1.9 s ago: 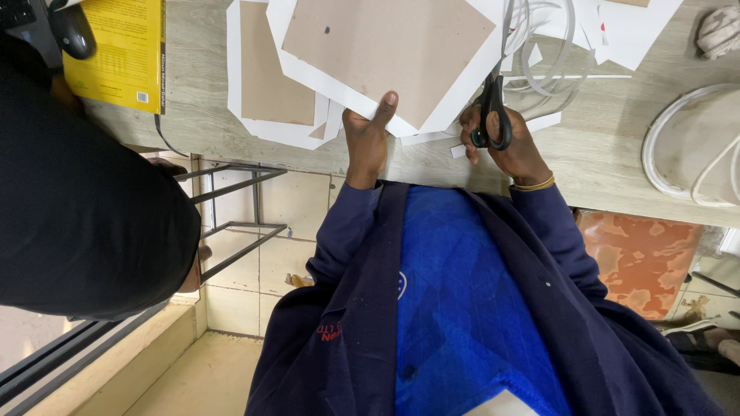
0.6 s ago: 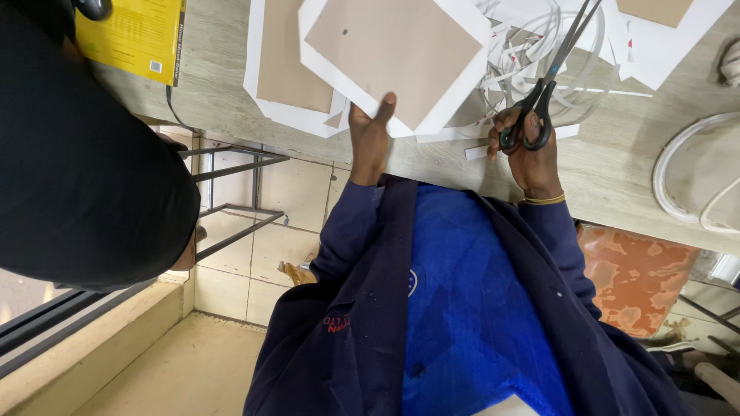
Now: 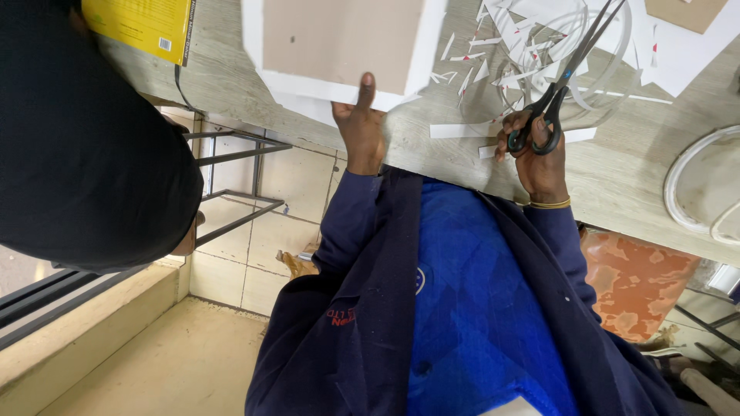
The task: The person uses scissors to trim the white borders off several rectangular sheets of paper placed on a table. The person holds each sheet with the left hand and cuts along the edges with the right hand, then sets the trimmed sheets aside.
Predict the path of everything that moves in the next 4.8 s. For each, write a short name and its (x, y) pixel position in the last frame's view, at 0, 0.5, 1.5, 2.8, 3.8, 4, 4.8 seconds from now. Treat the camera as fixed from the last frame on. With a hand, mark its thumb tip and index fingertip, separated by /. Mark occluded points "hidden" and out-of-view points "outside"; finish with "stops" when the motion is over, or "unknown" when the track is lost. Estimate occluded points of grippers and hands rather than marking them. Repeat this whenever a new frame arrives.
black-handled scissors: (557, 91) (569, 92) (621, 142) (609, 134) (634, 162) (602, 169) (540, 150)
brown board on white paper with clipped corners: (342, 30) (292, 20) stops
tan board on rectangular white paper: hidden hidden hidden hidden hidden outside (628, 25)
left hand: (369, 79)/(353, 80) (481, 148)/(491, 126) outside outside outside outside (487, 29)/(490, 24)
right hand: (535, 121)/(516, 130) (546, 113)/(523, 122) (605, 152)/(603, 185) (599, 153)/(600, 177) (611, 187)/(597, 181) (573, 195)/(574, 184) (543, 167)/(510, 185)

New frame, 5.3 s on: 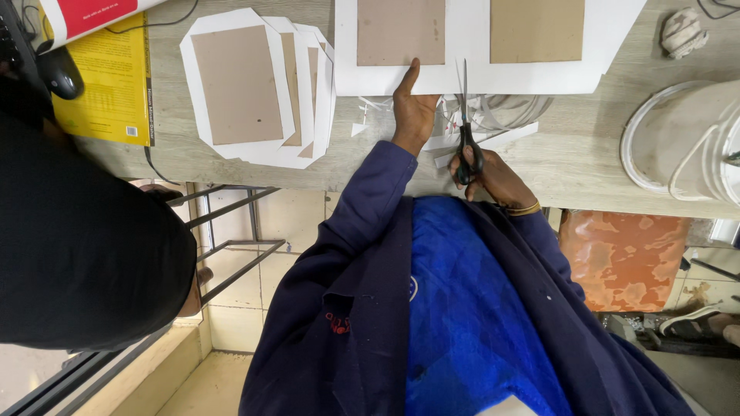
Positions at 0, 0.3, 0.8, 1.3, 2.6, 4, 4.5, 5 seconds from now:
black-handled scissors: (465, 128) (464, 127) (462, 127) (461, 127) (471, 104) (488, 77) (498, 62) (498, 43)
pinkish-brown board on rectangular white paper: (401, 28) (396, 32) (395, 34) (393, 33) (405, 38) (414, 41) stops
tan board on rectangular white paper: (536, 28) (528, 32) (528, 34) (526, 33) (539, 43) (541, 59) (549, 63) (547, 66)
left hand: (418, 65)/(418, 58) (422, 66)/(421, 62) (414, 65)/(418, 66) (423, 66)/(422, 74) (436, 72)/(432, 77) (445, 102)/(431, 95) stops
right hand: (464, 147)/(451, 170) (462, 144)/(450, 169) (459, 143)/(448, 167) (461, 143)/(452, 169) (472, 116)/(458, 142) (484, 87)/(474, 121) (497, 74)/(472, 106) (500, 59)/(484, 88)

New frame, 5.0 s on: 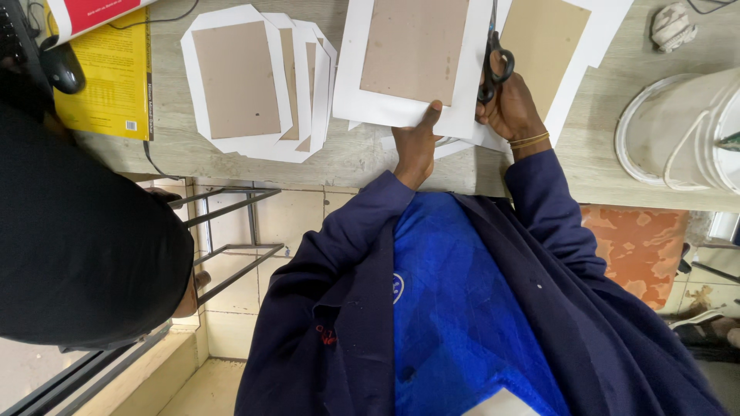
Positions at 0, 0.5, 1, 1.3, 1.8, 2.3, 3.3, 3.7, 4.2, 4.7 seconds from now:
black-handled scissors: (493, 39) (507, 19) (526, 5) (560, 10) (546, 15) (586, 20) (466, 115) (469, 107) (463, 107) (469, 104)
pinkish-brown board on rectangular white paper: (413, 39) (422, 43) (421, 44) (444, 40) (437, 74) (459, 50) outside outside outside outside
tan board on rectangular white paper: (541, 60) (561, 70) (538, 105) stops
left hand: (440, 102)/(428, 97) (441, 114)/(425, 105) (431, 119)/(417, 125) (413, 122)/(401, 121) (396, 134)/(366, 145) (394, 132)/(395, 117) (384, 22)/(370, 17) (388, 30)/(382, 29) (387, 29)/(374, 27) (397, 43)/(389, 45)
right hand: (495, 54)/(480, 83) (507, 28)/(473, 30) (515, 13)/(491, 11) (510, 42)/(523, 51) (503, 56)/(528, 61) (527, 54)/(558, 79) (455, 160)/(446, 156) (464, 150)/(449, 150) (456, 147)/(447, 153) (458, 142)/(449, 146)

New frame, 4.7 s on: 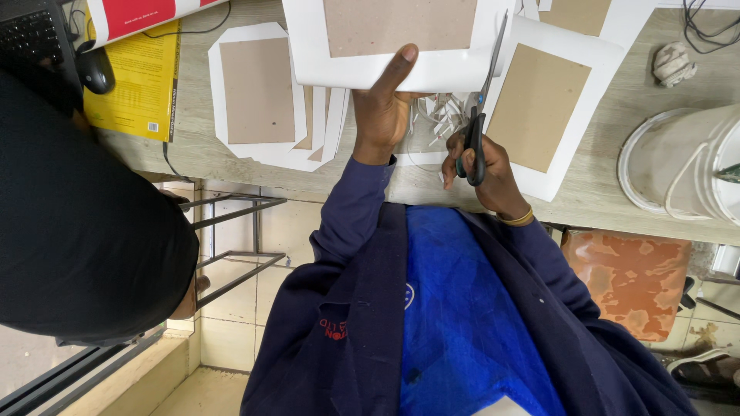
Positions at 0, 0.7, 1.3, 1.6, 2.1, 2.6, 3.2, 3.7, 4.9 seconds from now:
black-handled scissors: (478, 119) (506, 94) (525, 70) (534, 57) (562, 27) (594, 15) (582, 31) (522, 93) (450, 124)
pinkish-brown board on rectangular white paper: (400, 16) (429, 25) (444, 36) (447, 39) (447, 51) (446, 59) (465, 74) (317, 25) (327, 30)
left hand: (413, 58)/(405, 59) (430, 82)/(423, 82) (430, 112)/(426, 98) (429, 122)/(426, 109) (428, 136)/(420, 134) (422, 145)/(400, 143) (393, 151)/(389, 150) (355, 76)/(386, 74) (381, 59)/(383, 45)
right hand: (465, 153)/(457, 158) (492, 129)/(473, 135) (511, 107)/(492, 114) (518, 95)/(500, 108) (541, 56)/(543, 90) (582, 24)/(550, 46) (524, 75)/(556, 91) (494, 131)/(488, 132) (444, 166)/(434, 164)

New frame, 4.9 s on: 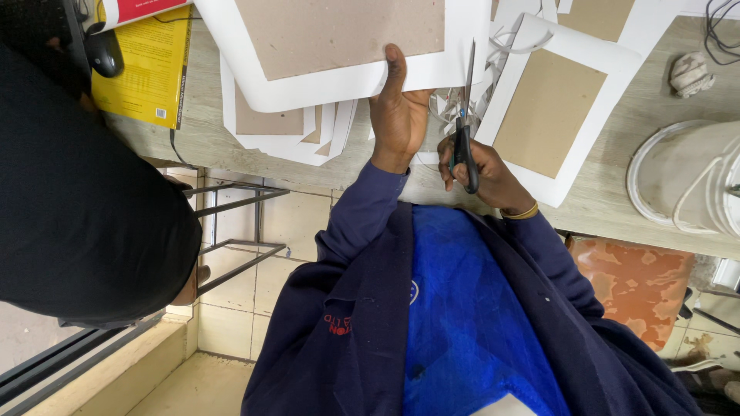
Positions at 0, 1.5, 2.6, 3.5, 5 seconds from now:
black-handled scissors: (462, 127) (486, 105) (529, 63) (634, 45) (470, 126)
pinkish-brown board on rectangular white paper: (343, 25) (383, 36) (419, 47) (488, 92) (382, 8)
left hand: (396, 57)/(399, 43) (427, 80)/(425, 82) (438, 114)/(432, 99) (358, 141)/(381, 106) (391, 43)/(358, 23)
right hand: (454, 169)/(444, 166) (470, 139)/(458, 144) (511, 94)/(497, 117) (567, 77)/(595, 90) (463, 169)/(449, 163)

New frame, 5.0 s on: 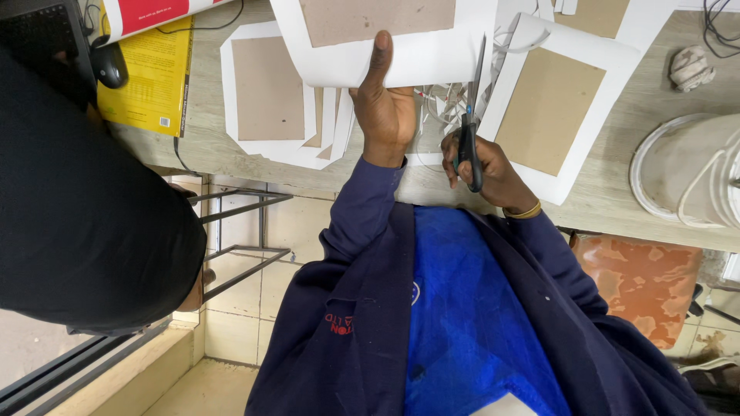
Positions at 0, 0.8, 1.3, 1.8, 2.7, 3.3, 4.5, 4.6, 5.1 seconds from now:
black-handled scissors: (468, 125) (463, 121) (478, 116) (490, 109) (526, 73) (560, 48) (607, 17) (570, 30) (567, 35)
pinkish-brown board on rectangular white paper: (378, 12) (373, 15) (399, 24) (412, 28) (434, 41) (452, 45) (447, 53) (443, 51) (454, 81)
left hand: (388, 45)/(354, 27) (384, 43)/(343, 26) (406, 58)/(368, 41) (417, 67)/(377, 47) (425, 96)/(399, 80) (433, 113)/(409, 105) (424, 126)/(402, 117) (423, 125)/(394, 103) (395, 164)/(411, 156)
right hand: (462, 167)/(448, 162) (452, 163)/(449, 169) (470, 151)/(456, 153) (475, 143)/(465, 144) (515, 111)/(489, 107) (541, 76)/(526, 96) (597, 23)/(557, 34) (547, 45)/(533, 67) (518, 83)/(554, 95)

